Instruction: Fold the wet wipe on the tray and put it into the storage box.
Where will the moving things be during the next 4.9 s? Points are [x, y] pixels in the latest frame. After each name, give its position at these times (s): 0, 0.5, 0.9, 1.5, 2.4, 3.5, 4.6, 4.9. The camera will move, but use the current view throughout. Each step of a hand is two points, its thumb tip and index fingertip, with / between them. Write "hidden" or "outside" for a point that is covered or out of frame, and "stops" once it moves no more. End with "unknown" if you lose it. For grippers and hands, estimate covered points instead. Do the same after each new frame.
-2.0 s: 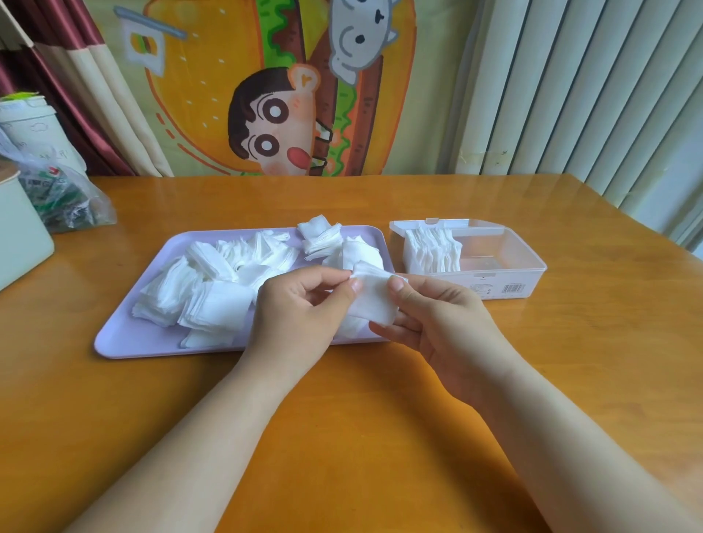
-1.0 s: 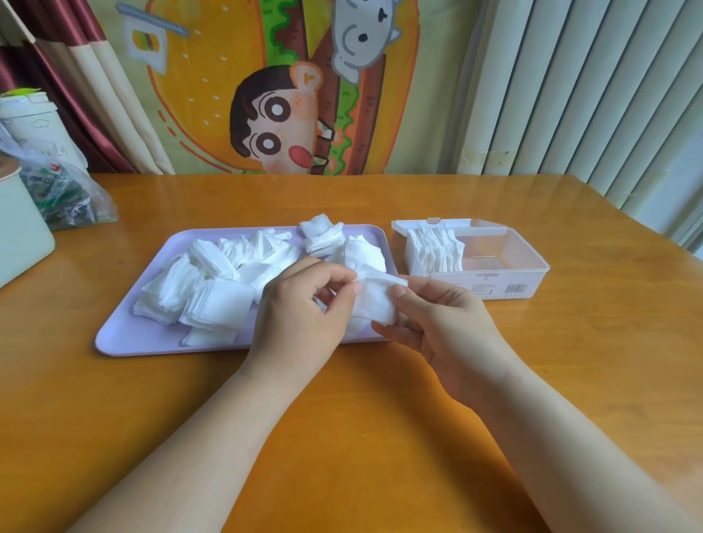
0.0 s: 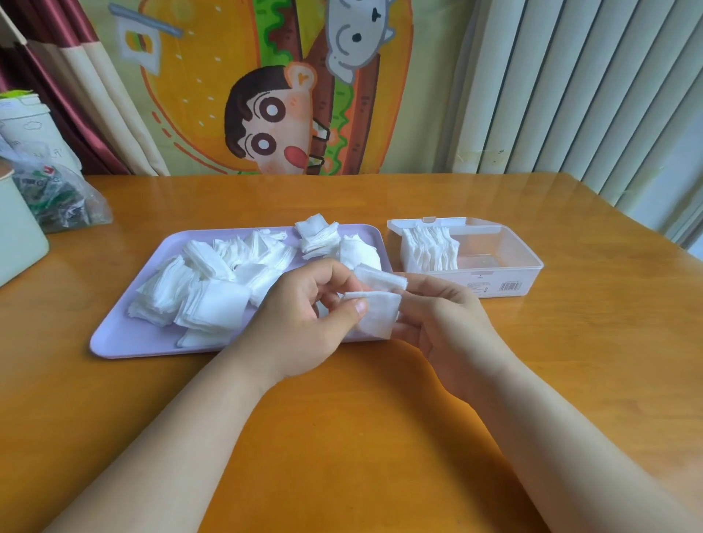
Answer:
white folded wet wipe stack: [376, 301] [373, 297] [370, 299] [370, 298] [379, 291] [391, 288] [375, 299] [373, 298]
left hand: [361, 303]/[361, 300] [357, 293]/[357, 291] [357, 291]/[353, 290] [357, 287]/[353, 288] [366, 286]/[369, 279] [328, 282]/[305, 314] [355, 287]/[357, 281] [354, 285]/[356, 279]
right hand: [392, 307]/[377, 286] [385, 301]/[370, 284] [385, 299]/[370, 283] [385, 304]/[366, 285] [371, 288]/[369, 283] [401, 291]/[399, 287] [392, 307]/[370, 295] [386, 300]/[368, 302]

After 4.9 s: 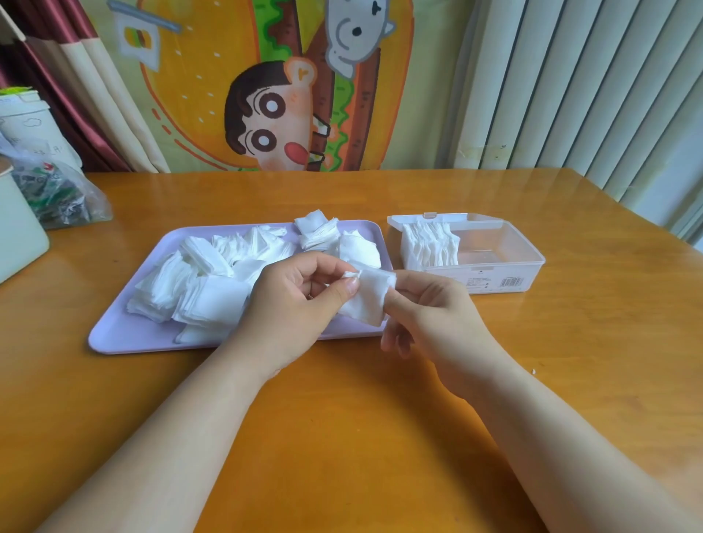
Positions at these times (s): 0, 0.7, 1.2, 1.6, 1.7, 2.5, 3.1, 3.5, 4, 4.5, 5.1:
white folded wet wipe stack: [371, 293] [375, 288] [375, 294] [397, 283] [396, 284] [370, 294] [367, 289] [366, 285] [368, 282] stops
left hand: [352, 280]/[354, 274] [352, 275]/[357, 281] [383, 322]/[384, 267] [333, 301]/[322, 273] [336, 306]/[330, 279] [348, 281]/[350, 275] [350, 275]/[350, 268] [348, 269]/[349, 261] [336, 272]/[332, 258] [308, 251]/[321, 244] [347, 282]/[347, 274]
right hand: [385, 296]/[366, 297] [385, 288]/[372, 290] [374, 286]/[375, 303] [405, 278]/[400, 286] [405, 280]/[399, 286] [376, 289]/[359, 292] [379, 299]/[368, 310] [367, 304]/[355, 283] [385, 304]/[364, 283] [393, 304]/[371, 282] [385, 301]/[364, 277]

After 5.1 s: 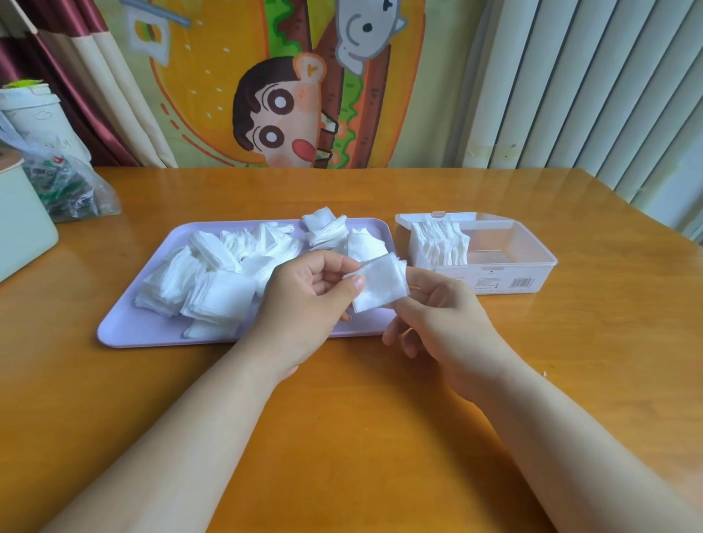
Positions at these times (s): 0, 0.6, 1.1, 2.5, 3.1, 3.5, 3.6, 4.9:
left hand: [356, 280]/[357, 271] [362, 273]/[352, 276] [365, 272]/[362, 260] [371, 289]/[362, 280] [376, 293]/[367, 286] [361, 283]/[353, 282] [343, 279]/[334, 282] [369, 287]/[347, 247]
right hand: [394, 300]/[373, 275] [399, 278]/[378, 284] [405, 280]/[379, 281] [392, 286]/[382, 283] [388, 289]/[382, 285] [405, 301]/[378, 279] [399, 293]/[382, 280] [374, 304]/[375, 283]

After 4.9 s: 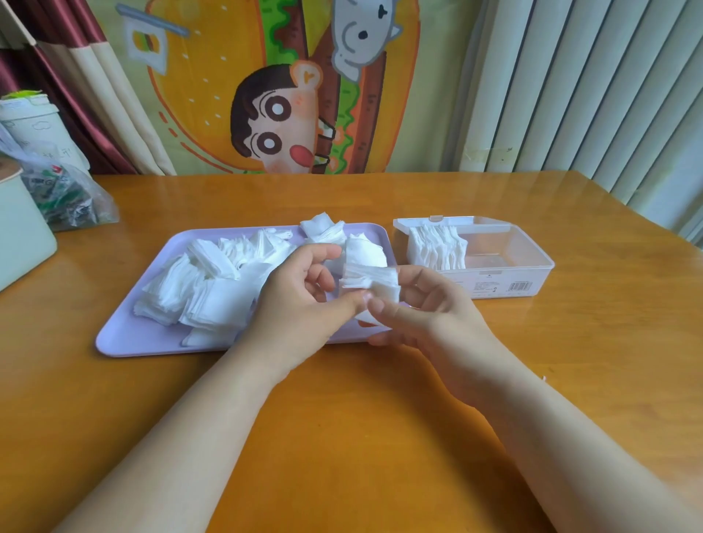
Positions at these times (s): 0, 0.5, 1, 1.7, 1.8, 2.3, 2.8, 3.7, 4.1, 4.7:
white folded wet wipe stack: [371, 288] [389, 282] [442, 223] [469, 250] [465, 249] [474, 244] stops
white wet wipe: [365, 249] [365, 249] [365, 249] [365, 249] [365, 249] [365, 249] [365, 249] [375, 252] [389, 242] [392, 271]
left hand: [367, 293]/[345, 253] [369, 284]/[376, 275] [421, 213]/[427, 215] [439, 253]/[443, 242] [443, 254]/[443, 243] [413, 244]/[423, 238] [370, 280]/[361, 272] [366, 257]/[356, 243] [363, 236]/[368, 235] [378, 270]/[379, 266]
right hand: [372, 310]/[373, 288] [395, 291]/[389, 258] [445, 225]/[449, 235] [478, 244]/[484, 242] [480, 239]/[491, 242] [504, 246]/[500, 238] [412, 283]/[389, 273] [405, 292]/[390, 279] [403, 262]/[416, 245] [401, 276]/[397, 285]

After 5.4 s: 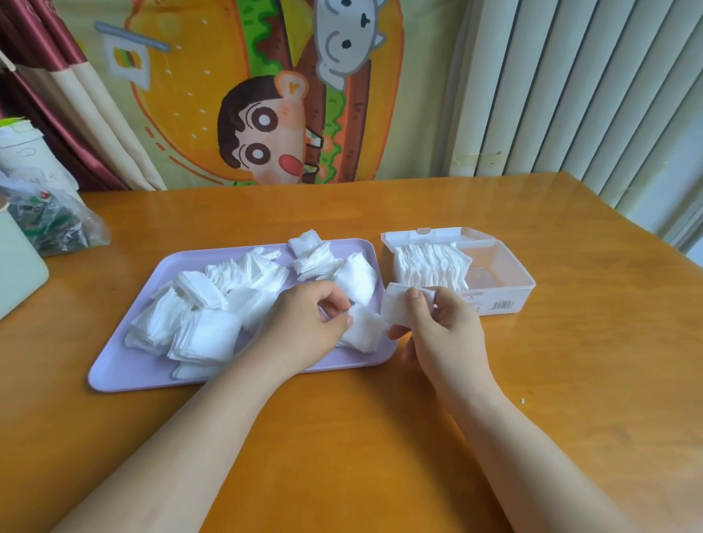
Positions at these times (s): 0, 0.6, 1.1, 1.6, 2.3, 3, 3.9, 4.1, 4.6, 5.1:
white wet wipe: [404, 306] [410, 303] [398, 304] [392, 311] [364, 320] [363, 323] [367, 320] [371, 316] [373, 313] [371, 310]
white wet wipe: [364, 326] [370, 336] [356, 305] [354, 326] [354, 328] [355, 331] [355, 331] [360, 328] stops
left hand: [348, 315]/[348, 311] [355, 327]/[368, 316] [344, 304]/[346, 290] [353, 317]/[354, 305] [350, 312]/[347, 304] [347, 303]/[351, 298] [352, 308]/[349, 293] [354, 331]/[356, 313] [357, 329]/[365, 315] [351, 309]/[357, 310]
right hand: [417, 292]/[408, 311] [423, 290]/[414, 313] [403, 293]/[391, 303] [382, 308]/[374, 310] [386, 321]/[356, 314] [383, 309]/[359, 318] [381, 309]/[361, 317] [387, 302]/[366, 310] [387, 301]/[366, 309] [363, 331]/[359, 311]

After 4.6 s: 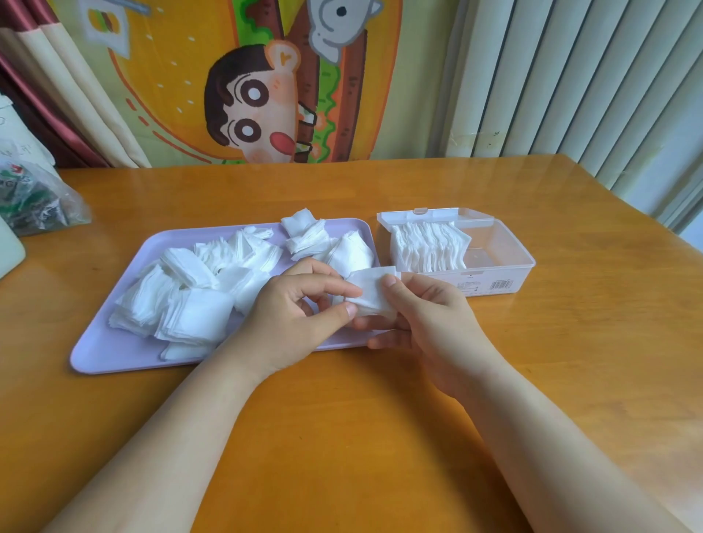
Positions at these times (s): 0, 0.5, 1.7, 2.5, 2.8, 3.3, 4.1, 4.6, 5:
left hand: [355, 307]/[362, 293] [348, 287]/[355, 288] [352, 287]/[353, 281] [351, 279]/[341, 270] [347, 276]/[342, 268] stops
right hand: [386, 278]/[364, 287] [361, 308]/[356, 289] [385, 302]/[373, 289] [377, 293]/[354, 288] [376, 289]/[354, 293] [388, 283]/[360, 288] [384, 307]/[351, 293] [384, 296]/[356, 298] [386, 298]/[357, 295]

